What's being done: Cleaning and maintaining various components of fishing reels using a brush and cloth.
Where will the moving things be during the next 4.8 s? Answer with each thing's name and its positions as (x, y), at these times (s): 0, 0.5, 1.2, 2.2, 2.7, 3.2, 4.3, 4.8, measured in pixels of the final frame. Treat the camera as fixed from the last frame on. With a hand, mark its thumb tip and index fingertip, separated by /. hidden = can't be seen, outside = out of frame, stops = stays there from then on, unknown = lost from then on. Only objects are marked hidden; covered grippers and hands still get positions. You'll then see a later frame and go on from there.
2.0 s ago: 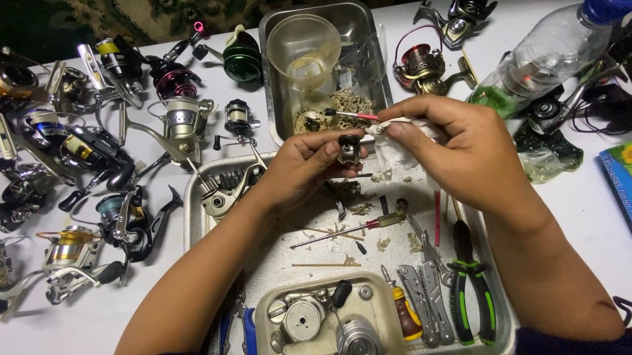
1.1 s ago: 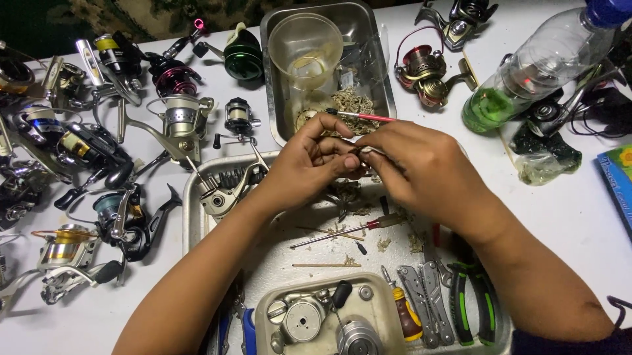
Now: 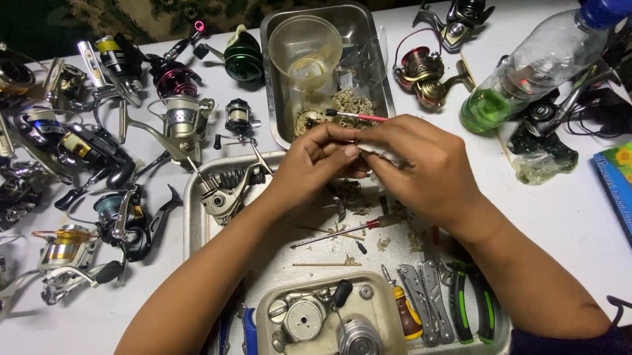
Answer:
small round metal cap: (361, 151) (362, 142) (351, 129) (344, 133) (346, 155) (344, 175) (263, 256) (263, 256)
crumpled white tissue: (380, 152) (380, 146) (371, 137) (377, 144) (400, 146) hidden hidden hidden
curved V-shaped metal reel guard: (338, 205) (338, 205) (338, 205) (338, 205) (338, 205) hidden hidden (320, 196)
left hand: (357, 155)/(359, 148) (360, 155)/(359, 135) (349, 148)/(345, 115) (341, 158)/(261, 69) (342, 177)/(265, 68) (334, 192)/(298, 108) (231, 203)/(230, 196) (273, 176)/(263, 134)
right hand: (367, 152)/(360, 134) (375, 145)/(363, 123) (351, 146)/(354, 117) (353, 153)/(357, 122) (422, 128)/(402, 121) (338, 190)/(336, 167) (275, 246)/(258, 232) (326, 206)/(349, 197)

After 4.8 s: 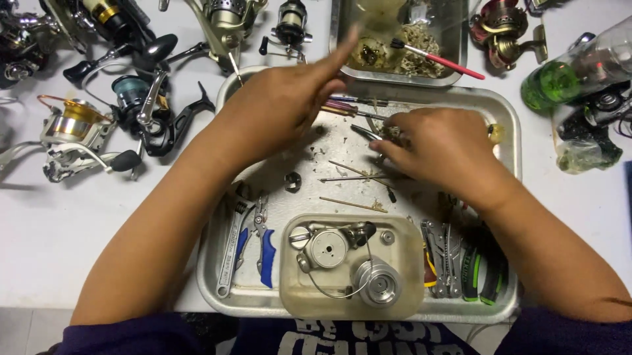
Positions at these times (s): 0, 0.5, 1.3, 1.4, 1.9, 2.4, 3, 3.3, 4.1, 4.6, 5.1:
curved V-shaped metal reel guard: (366, 133) (391, 116) (403, 92) (404, 93) outside outside outside outside outside stops
red-handled brush with black bristles: (438, 60) (438, 60) (438, 60) (438, 60) (437, 56) outside outside outside outside outside outside
left hand: (339, 92)/(352, 33) (395, 58)/(419, 15) (397, 100)/(409, 87) (396, 96)/(409, 82) outside outside outside outside outside outside outside
right hand: (372, 145)/(395, 142) (400, 121)/(404, 123) (450, 116)/(429, 117) (445, 171)/(425, 156) (440, 64)/(442, 63) outside outside outside outside outside outside

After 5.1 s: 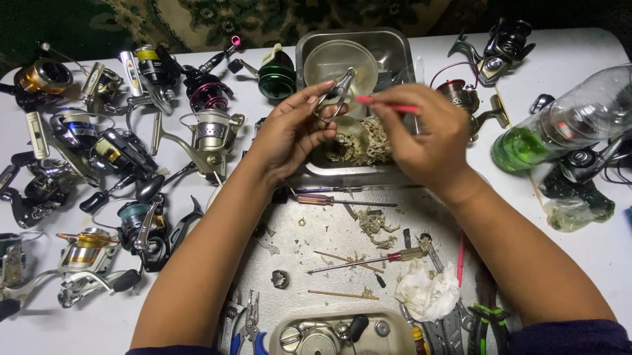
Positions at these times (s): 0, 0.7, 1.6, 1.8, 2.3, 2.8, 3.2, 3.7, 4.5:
curved V-shaped metal reel guard: (338, 91) (328, 97) (344, 99) (341, 101) (343, 103) (342, 106) (344, 103) (344, 104) (338, 99)
red-handled brush with black bristles: (380, 103) (382, 109) (383, 116) (377, 120) (385, 115) (385, 119) (389, 112) (387, 116) (387, 110)
left hand: (314, 101)/(330, 85) (319, 103)/(327, 72) (328, 108)/(325, 69) (327, 108)/(326, 71) (328, 109)/(329, 72) (329, 111)/(330, 75) (328, 109)/(332, 75) (328, 111)/(332, 77) (322, 108)/(325, 73)
right hand: (377, 111)/(374, 106) (375, 112)/(375, 106) (383, 122)/(383, 118) (375, 124)/(375, 121) (382, 116)/(380, 115) (383, 119)/(379, 123) (384, 111)/(381, 108) (387, 115)/(385, 115) (387, 112)/(381, 112)

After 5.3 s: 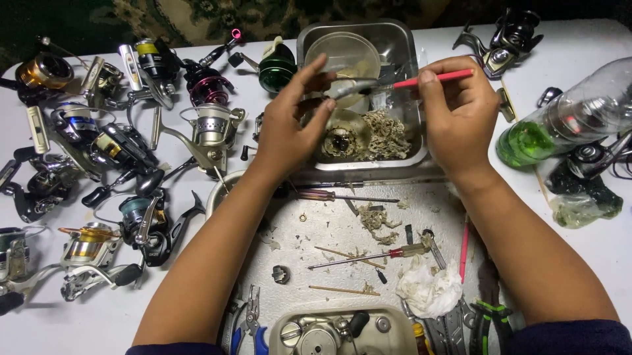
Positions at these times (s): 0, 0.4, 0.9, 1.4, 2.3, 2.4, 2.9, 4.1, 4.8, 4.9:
curved V-shaped metal reel guard: (351, 90) (346, 82) (350, 81) (341, 88) (340, 93) (340, 92) (338, 95) (344, 96) (336, 84) (332, 85)
red-handled brush with black bristles: (419, 81) (434, 71) (407, 88) (392, 93) (376, 113) (384, 98) (387, 112) (414, 88) (425, 80) (422, 87)
left hand: (331, 107)/(323, 58) (331, 107)/(310, 55) (334, 110)/(300, 50) (336, 108)/(291, 43) (339, 111)/(285, 38) (342, 112)/(285, 39) (337, 114)/(294, 43) (342, 115)/(298, 43) (314, 81)/(314, 71) (307, 78)/(310, 70)
right hand: (426, 72)/(427, 73) (442, 65)/(442, 67) (409, 93)/(406, 90) (395, 98)/(394, 90) (377, 118)/(376, 111) (390, 106)/(389, 98) (393, 111)/(389, 109) (429, 88)/(429, 85) (441, 80)/(439, 78) (436, 89)/(436, 87)

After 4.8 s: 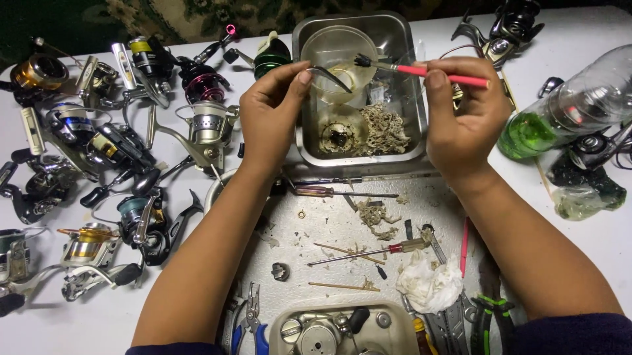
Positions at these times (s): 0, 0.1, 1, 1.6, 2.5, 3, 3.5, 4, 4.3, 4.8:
curved V-shaped metal reel guard: (331, 78) (327, 80) (331, 92) (331, 93) (335, 98) (334, 97) (342, 97) (344, 92) (348, 89) (350, 91)
red-handled brush with black bristles: (421, 72) (418, 80) (368, 119) (384, 108) (386, 111) (375, 107) (372, 110) (401, 87) (405, 85) (390, 97)
left hand: (308, 76)/(308, 65) (301, 73)/(304, 65) (311, 88)/(309, 98) (308, 88)/(308, 100) (317, 94)/(316, 105) (324, 90)/(324, 92) (340, 117)/(334, 84) (338, 113)/(331, 87) (337, 115)/(332, 87) (332, 120)/(328, 103)
right hand: (437, 72)/(435, 69) (432, 81)/(433, 79) (365, 124)/(371, 123) (383, 112)/(390, 111) (387, 111)/(387, 111) (375, 113)/(380, 109) (370, 117)/(374, 111) (409, 87)/(405, 85) (416, 83)/(415, 84) (389, 98)/(384, 96)

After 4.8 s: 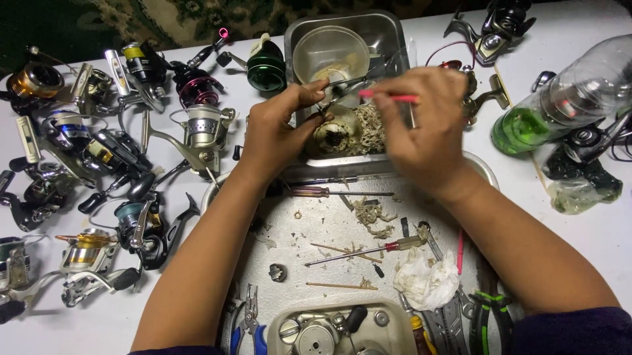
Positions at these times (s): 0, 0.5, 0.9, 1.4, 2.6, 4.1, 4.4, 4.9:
curved V-shaped metal reel guard: (342, 91) (346, 92) (351, 94) (349, 90) (335, 88) (326, 86) (336, 118) (342, 138)
red-handled brush with black bristles: (380, 96) (377, 98) (376, 105) (374, 102) (377, 99) (403, 129) (401, 144) (401, 144)
left hand: (325, 120)/(320, 103) (325, 122)/(322, 106) (331, 120)/(328, 109) (332, 119)/(329, 105) (326, 115)/(316, 93) (310, 80)/(301, 76) (324, 114)/(314, 107) (325, 134)/(320, 112)
right hand: (379, 97)/(375, 94) (377, 100)/(377, 99) (369, 109)/(372, 103) (375, 106)/(373, 103) (378, 107)/(375, 96) (410, 133)/(412, 121) (416, 164)/(415, 166) (451, 285)/(441, 271)

